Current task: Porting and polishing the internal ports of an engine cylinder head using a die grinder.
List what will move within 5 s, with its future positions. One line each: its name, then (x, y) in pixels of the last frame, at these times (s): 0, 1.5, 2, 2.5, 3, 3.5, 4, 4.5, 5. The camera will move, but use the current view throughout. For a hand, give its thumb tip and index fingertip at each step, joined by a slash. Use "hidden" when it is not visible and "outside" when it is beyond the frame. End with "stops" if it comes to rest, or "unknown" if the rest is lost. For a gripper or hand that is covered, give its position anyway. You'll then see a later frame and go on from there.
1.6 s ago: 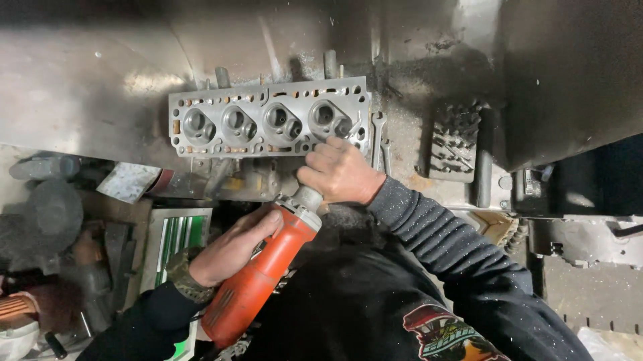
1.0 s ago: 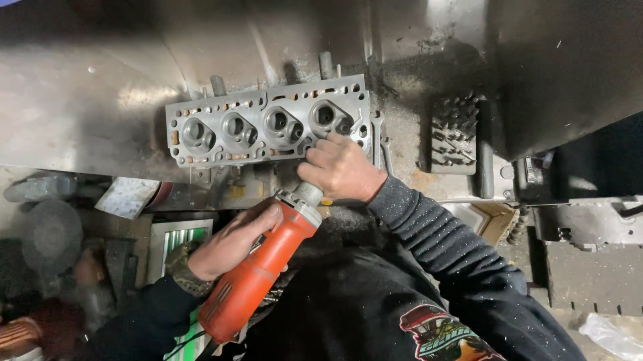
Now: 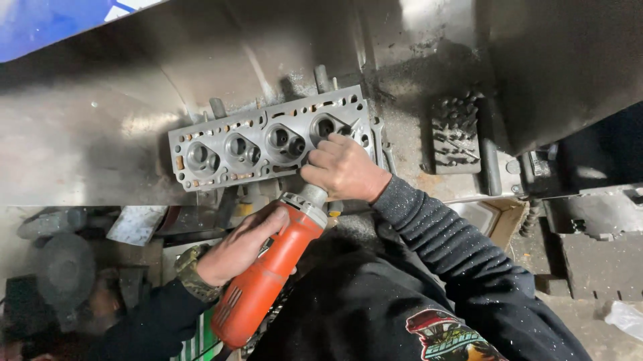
orange die grinder: (283, 252) (272, 240) (280, 244) (280, 243) (277, 246) stops
left hand: (279, 210)/(281, 235) (272, 197)/(276, 220) (280, 203)/(291, 215) (278, 204)/(278, 225) (276, 205)/(278, 229) (275, 205)/(279, 229) (277, 208)/(290, 223) (275, 208)/(285, 227) (276, 206)/(284, 229)
right hand: (301, 180)/(317, 175) (307, 189)/(314, 165) (299, 170)/(318, 165) (297, 169)/(314, 167) (302, 167)/(315, 166) (302, 167)/(315, 167) (303, 160)/(316, 168) (304, 163)/(316, 168) (299, 168)/(316, 169)

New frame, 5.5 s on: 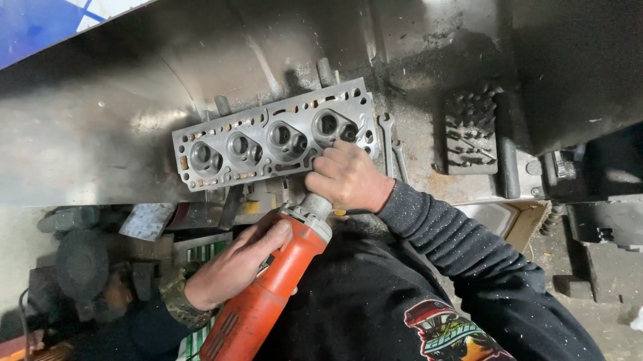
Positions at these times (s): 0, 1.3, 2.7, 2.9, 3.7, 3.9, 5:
orange die grinder: (281, 265) (271, 257) (289, 264) (291, 267) (287, 300) (288, 314) (285, 320)
left hand: (281, 225)/(289, 247) (278, 214)/(289, 227) (290, 222)/(291, 241) (288, 231)/(303, 235) (278, 267)/(290, 250) (274, 288)/(291, 264) (279, 293)/(285, 312)
right hand: (307, 180)/(323, 183) (310, 184)/(322, 178) (316, 184)/(330, 184) (306, 181)/(323, 185) (296, 211)/(309, 211) (294, 227)/(299, 227) (270, 242)/(293, 238)

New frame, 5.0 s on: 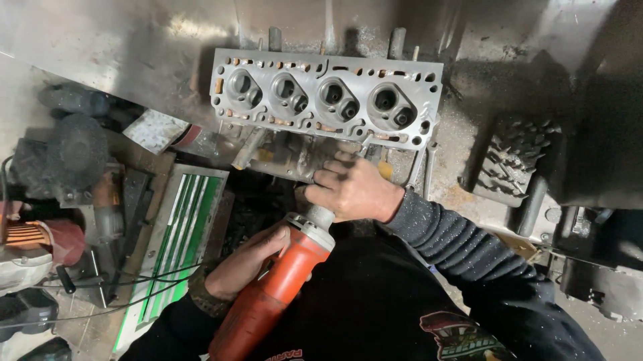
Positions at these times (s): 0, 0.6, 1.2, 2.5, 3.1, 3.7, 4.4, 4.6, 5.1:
orange die grinder: (288, 271) (287, 272) (295, 274) (262, 280) (185, 274) (153, 268) (142, 266) (140, 262) (147, 260)
left hand: (285, 241)/(283, 261) (281, 236)/(293, 255) (288, 239)/(290, 261) (267, 240)/(280, 249) (194, 241)/(208, 255) (168, 232)/(164, 252) (154, 231)/(147, 255) (154, 228)/(149, 249) (161, 227)/(158, 248)
right hand: (304, 192)/(323, 195) (317, 197)/(316, 190) (323, 197)/(328, 195) (273, 203)/(293, 199) (169, 201)/(198, 200) (138, 194)/(169, 193) (136, 196)/(165, 193) (132, 197)/(161, 191) (140, 193)/(169, 188)

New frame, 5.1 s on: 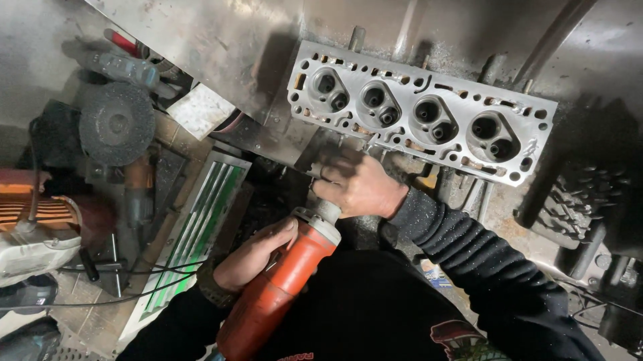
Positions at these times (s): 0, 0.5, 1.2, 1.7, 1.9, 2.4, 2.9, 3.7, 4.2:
orange die grinder: (293, 265) (285, 263) (280, 263) (274, 258) (271, 261) (256, 250) (258, 248) (255, 247) (247, 245)
left hand: (294, 228)/(287, 250) (290, 225)/(280, 247) (283, 222)/(288, 245) (274, 218)/(277, 238) (271, 223)/(272, 242) (254, 212)/(268, 222) (259, 210)/(275, 216) (253, 208)/(268, 210) (243, 199)/(247, 228)
right hand: (314, 193)/(324, 189) (310, 190)/(319, 185) (301, 188)/(315, 184) (294, 180)/(301, 179) (285, 182)/(297, 181) (279, 172)/(274, 170) (279, 171)/(276, 168) (277, 171)/(272, 166) (271, 167)/(269, 163)

